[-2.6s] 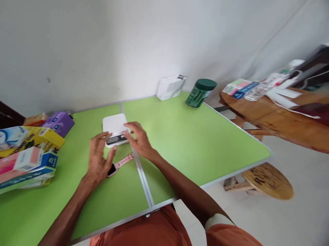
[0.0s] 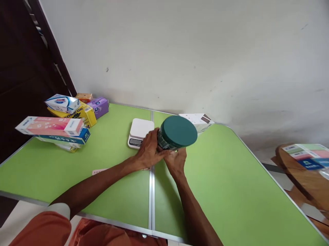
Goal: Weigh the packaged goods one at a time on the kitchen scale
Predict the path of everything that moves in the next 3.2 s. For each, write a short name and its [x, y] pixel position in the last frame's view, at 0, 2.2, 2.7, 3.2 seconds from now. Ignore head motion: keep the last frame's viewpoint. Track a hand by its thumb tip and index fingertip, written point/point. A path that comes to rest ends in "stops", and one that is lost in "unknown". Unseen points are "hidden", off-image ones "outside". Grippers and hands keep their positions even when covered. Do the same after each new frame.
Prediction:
green lidded jar: [175, 135] [149, 120] stops

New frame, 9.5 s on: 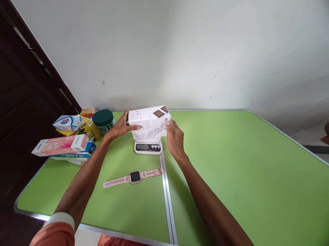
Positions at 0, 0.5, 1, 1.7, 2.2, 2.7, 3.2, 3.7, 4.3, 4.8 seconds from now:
white carton with brown squares: [149, 122] [153, 122] [152, 122] [152, 122] [154, 122] [155, 123] [152, 122] [80, 178] [63, 171] [65, 172]
pink smartwatch: [135, 177] [135, 177] [135, 177] [135, 177] [135, 177] [135, 177] [135, 177] [135, 177] [135, 177] [139, 185]
left hand: [142, 128]/[136, 114] [138, 132]/[133, 114] [130, 131]/[133, 121] [133, 131]/[137, 123] [137, 135]/[134, 123] [142, 137]/[136, 124] [136, 140]/[132, 127] [72, 198]/[74, 188] [57, 185]/[53, 184] [63, 185]/[51, 186]
right hand: [168, 121]/[162, 127] [178, 128]/[167, 127] [181, 126]/[167, 123] [174, 127]/[161, 131] [173, 127]/[164, 133] [166, 130]/[165, 134] [162, 138]/[160, 135] [101, 192]/[99, 164] [81, 185]/[83, 166] [127, 185]/[125, 182]

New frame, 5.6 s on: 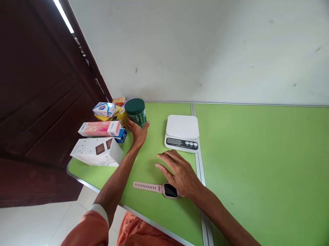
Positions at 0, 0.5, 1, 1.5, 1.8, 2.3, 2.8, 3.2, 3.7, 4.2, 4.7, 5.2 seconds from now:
green lidded jar: [136, 113] [138, 113] [159, 104] [191, 109] [189, 111] stops
right hand: [158, 162]/[154, 158] [135, 127]/[146, 118] [156, 120]/[168, 106] [187, 124]/[199, 113] [193, 124]/[199, 114] [211, 128]/[206, 125] [211, 128]/[204, 126] [210, 129]/[203, 127] [209, 128]/[202, 127] [209, 128]/[205, 124] [206, 127]/[204, 123] [180, 128]/[200, 109]

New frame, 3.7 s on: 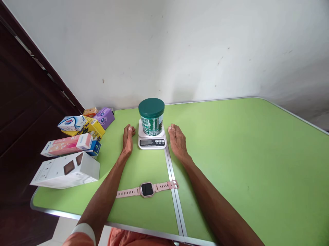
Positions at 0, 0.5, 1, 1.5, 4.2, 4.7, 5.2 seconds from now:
white carton with brown squares: [67, 170] [67, 170] [67, 170] [67, 170] [67, 170] [72, 174] [83, 177]
left hand: [128, 126]/[131, 124] [128, 126]/[129, 123] [129, 126]/[130, 123] [153, 130]/[136, 110] [137, 152]/[118, 124] [27, 185]/[52, 168] [65, 198]/[71, 178]
right hand: [169, 126]/[166, 126] [169, 126]/[168, 123] [167, 126]/[167, 122] [148, 130]/[162, 111] unknown

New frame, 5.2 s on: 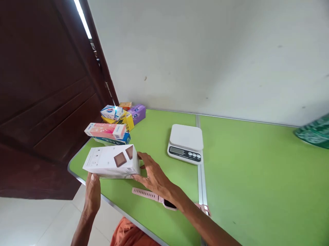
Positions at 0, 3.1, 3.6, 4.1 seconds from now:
white carton with brown squares: [112, 161] [191, 125] stops
right hand: [130, 174]/[132, 154] [217, 138]/[201, 134] [217, 138]/[202, 133] unknown

